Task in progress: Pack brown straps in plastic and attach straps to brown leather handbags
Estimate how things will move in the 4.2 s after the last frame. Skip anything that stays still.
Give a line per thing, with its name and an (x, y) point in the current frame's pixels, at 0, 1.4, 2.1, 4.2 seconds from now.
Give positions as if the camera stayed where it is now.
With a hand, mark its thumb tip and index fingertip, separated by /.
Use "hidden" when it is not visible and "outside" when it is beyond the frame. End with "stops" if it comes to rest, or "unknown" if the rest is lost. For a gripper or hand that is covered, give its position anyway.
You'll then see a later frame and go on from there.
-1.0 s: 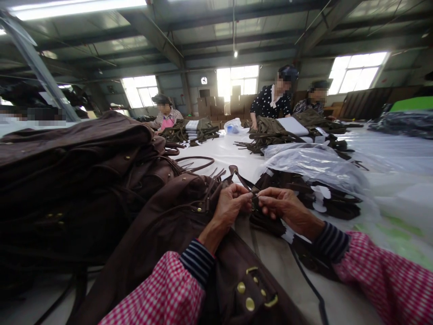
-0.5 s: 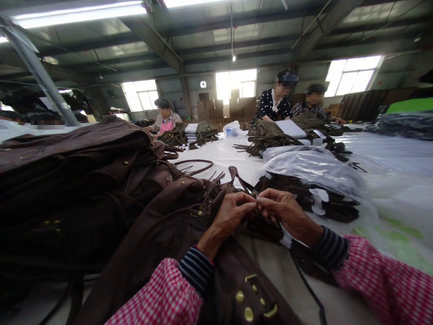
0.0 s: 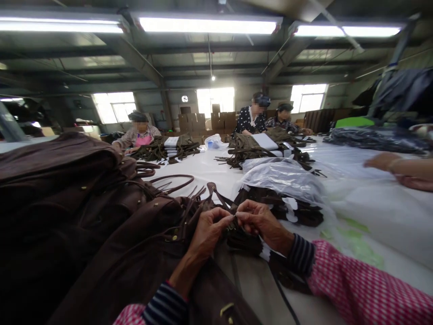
brown leather handbag: (162, 275) (168, 306) (170, 296) outside
thin brown leather strap: (274, 275) (278, 288) (274, 281) hidden
left hand: (236, 215)/(233, 223) (238, 223)/(234, 228) (235, 224)/(232, 230) (281, 273)/(267, 267)
right hand: (237, 215)/(240, 216) (235, 224)/(238, 227) (233, 225)/(236, 228) (253, 316)/(246, 317)

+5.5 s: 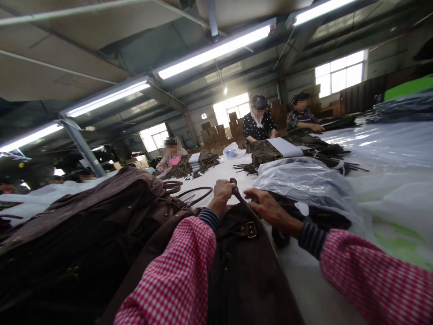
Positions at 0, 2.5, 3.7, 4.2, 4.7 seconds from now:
brown leather handbag: (227, 266) (245, 308) outside outside outside
thin brown leather strap: hidden (344, 276) (367, 274) stops
right hand: (248, 204)/(241, 196) (310, 264)/(296, 257) outside outside unknown

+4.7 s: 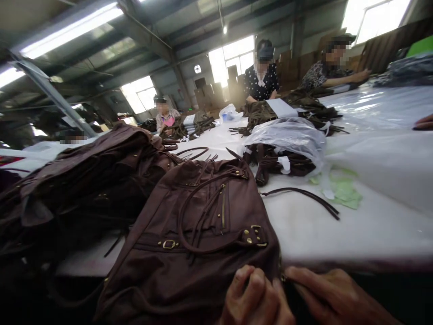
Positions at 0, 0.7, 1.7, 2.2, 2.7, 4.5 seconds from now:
brown leather handbag: (200, 235) (201, 224) (205, 228) (205, 229) hidden (219, 191)
brown leather handbag: (88, 162) (88, 162) (88, 162) (88, 162) (88, 162) (69, 164)
thin brown leather strap: (302, 191) (302, 191) (302, 191) (316, 192) (312, 191) hidden
left hand: (274, 282)/(282, 289) (283, 306)/(294, 291) (278, 316)/(292, 306) (272, 310)/(279, 310) unknown
right hand: (312, 286)/(291, 288) (299, 281)/(292, 286) (304, 267)/(295, 268) (283, 212)/(279, 215) (276, 195)/(269, 196) unknown

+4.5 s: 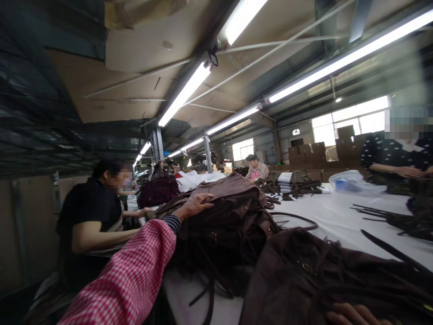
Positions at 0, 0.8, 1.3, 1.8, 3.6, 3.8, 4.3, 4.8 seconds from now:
brown leather handbag: (220, 199) (245, 216) (262, 228) (264, 234) hidden outside outside outside

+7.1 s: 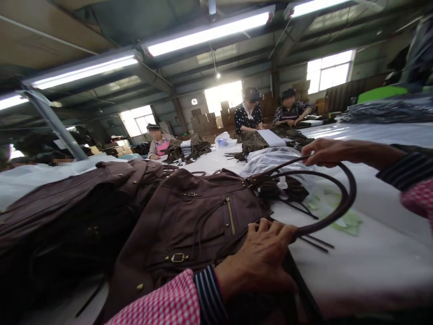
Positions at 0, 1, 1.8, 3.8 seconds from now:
brown leather handbag: (200, 235) (204, 232) (205, 220) (214, 223)
left hand: (305, 292)/(301, 236) (187, 212)/(181, 202) (232, 167)/(231, 173) (221, 160)/(222, 166)
right hand: (306, 160)/(305, 161) (250, 197)/(249, 189) (239, 213)/(238, 216) (241, 169)/(237, 171)

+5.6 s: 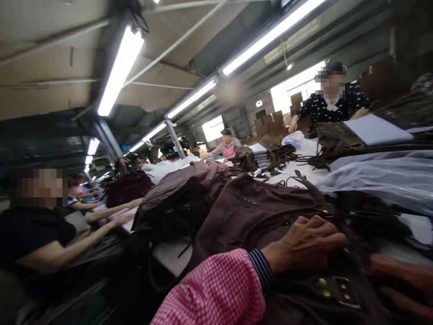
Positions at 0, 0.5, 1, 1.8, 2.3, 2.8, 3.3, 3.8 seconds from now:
brown leather handbag: (271, 244) (264, 231) (270, 256) (270, 246) (262, 240) (267, 232) (261, 237) (261, 241)
left hand: (331, 251)/(341, 245) (329, 253)/(337, 246) (326, 237)/(330, 237) (299, 228)/(299, 214) (313, 242)/(300, 238) (316, 245)/(307, 244) (309, 239)/(291, 231) (291, 218)/(285, 223)

